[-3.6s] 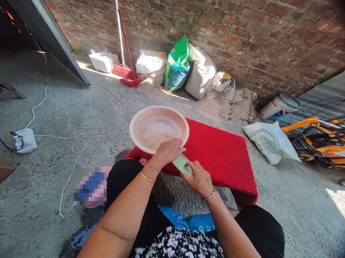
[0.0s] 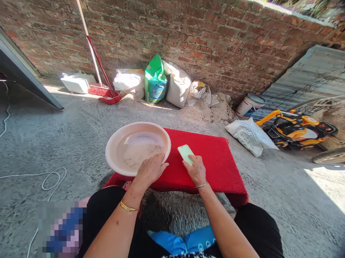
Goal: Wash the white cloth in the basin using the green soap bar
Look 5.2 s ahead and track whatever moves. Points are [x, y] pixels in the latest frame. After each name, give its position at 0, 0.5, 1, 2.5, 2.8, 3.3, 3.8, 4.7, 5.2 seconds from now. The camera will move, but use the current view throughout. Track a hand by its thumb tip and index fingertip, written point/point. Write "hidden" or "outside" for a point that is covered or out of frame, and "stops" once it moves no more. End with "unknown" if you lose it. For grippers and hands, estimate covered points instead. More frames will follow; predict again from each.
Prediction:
light green scrub brush: [187, 155] [202, 153] [215, 154] [197, 144] [185, 141] [176, 147] [176, 146] [202, 135] [233, 148]
right hand: [184, 161]/[187, 156] [199, 158]/[203, 154] [210, 156]/[215, 155] [193, 148]/[198, 145] [183, 146]/[186, 142] [176, 153]/[178, 148] [174, 152]/[177, 148] [200, 140]/[203, 138] [229, 149]/[233, 150]

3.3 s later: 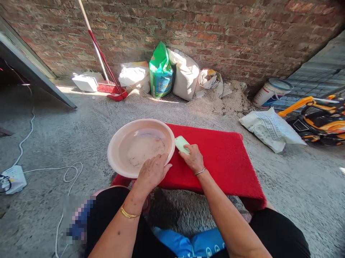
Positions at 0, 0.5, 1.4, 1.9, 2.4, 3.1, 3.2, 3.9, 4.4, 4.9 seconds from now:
light green scrub brush: [182, 145] [181, 144] [211, 131] [249, 145] [212, 141] [208, 164] [193, 165] [251, 170] [231, 163] [215, 159]
right hand: [181, 152]/[184, 146] [180, 151]/[183, 146] [208, 137]/[212, 134] [243, 147]/[248, 148] [210, 148]/[214, 144] [207, 172]/[209, 167] [191, 174]/[194, 167] [247, 174]/[250, 174] [228, 168]/[232, 166] [212, 166]/[215, 162]

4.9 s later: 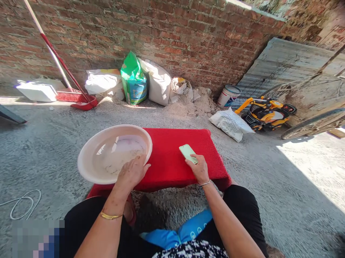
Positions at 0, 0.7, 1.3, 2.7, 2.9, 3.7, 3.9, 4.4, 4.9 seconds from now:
light green scrub brush: [189, 153] [227, 158] [207, 163] [198, 180] [179, 179] [230, 181] [227, 181] [158, 197] [197, 190]
right hand: [187, 160]/[190, 156] [224, 158]/[228, 160] [205, 169]/[208, 166] [198, 191]/[201, 186] [178, 191]/[182, 182] [222, 185]/[237, 179] [218, 186]/[234, 179] [161, 210]/[161, 188] [194, 200]/[200, 183]

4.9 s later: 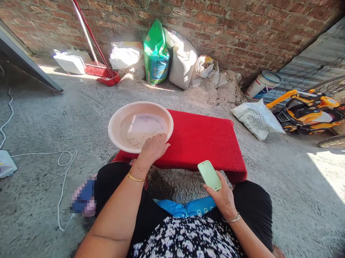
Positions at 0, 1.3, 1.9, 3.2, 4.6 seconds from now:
light green scrub brush: [210, 176] [188, 159] [197, 159] [205, 153] [207, 154]
right hand: [206, 183]/[214, 171] [187, 168]/[191, 157] [195, 167]/[199, 158] [202, 159]/[207, 153] [205, 161]/[208, 154]

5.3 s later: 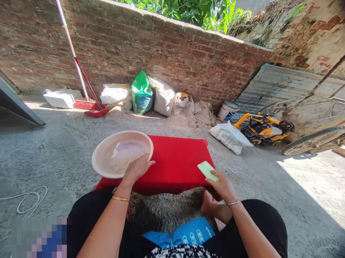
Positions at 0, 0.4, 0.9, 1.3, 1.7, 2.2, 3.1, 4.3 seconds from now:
light green scrub brush: [208, 171] [207, 167] [199, 169] [218, 168] [205, 175] stops
right hand: [208, 178]/[210, 172] [206, 174]/[207, 169] [199, 174]/[200, 169] [215, 173]/[219, 170] [203, 181]/[207, 175] [202, 180]/[205, 175] stops

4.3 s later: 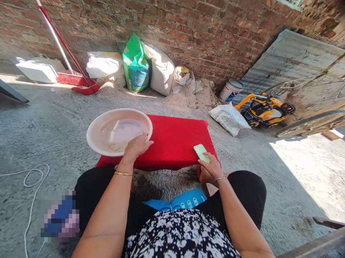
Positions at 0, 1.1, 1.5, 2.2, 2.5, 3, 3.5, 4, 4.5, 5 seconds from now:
light green scrub brush: [202, 153] [186, 150] [217, 150] [204, 142] [196, 142] [197, 141] [199, 139] [199, 138] [184, 143] [199, 144]
right hand: [199, 160]/[202, 154] [185, 156]/[187, 150] [213, 154]/[216, 152] [203, 146]/[206, 144] [193, 147]/[197, 143] [195, 146]/[196, 141] [196, 143]/[198, 138] [197, 142]/[199, 136] [182, 149]/[184, 142] [195, 147]/[199, 143]

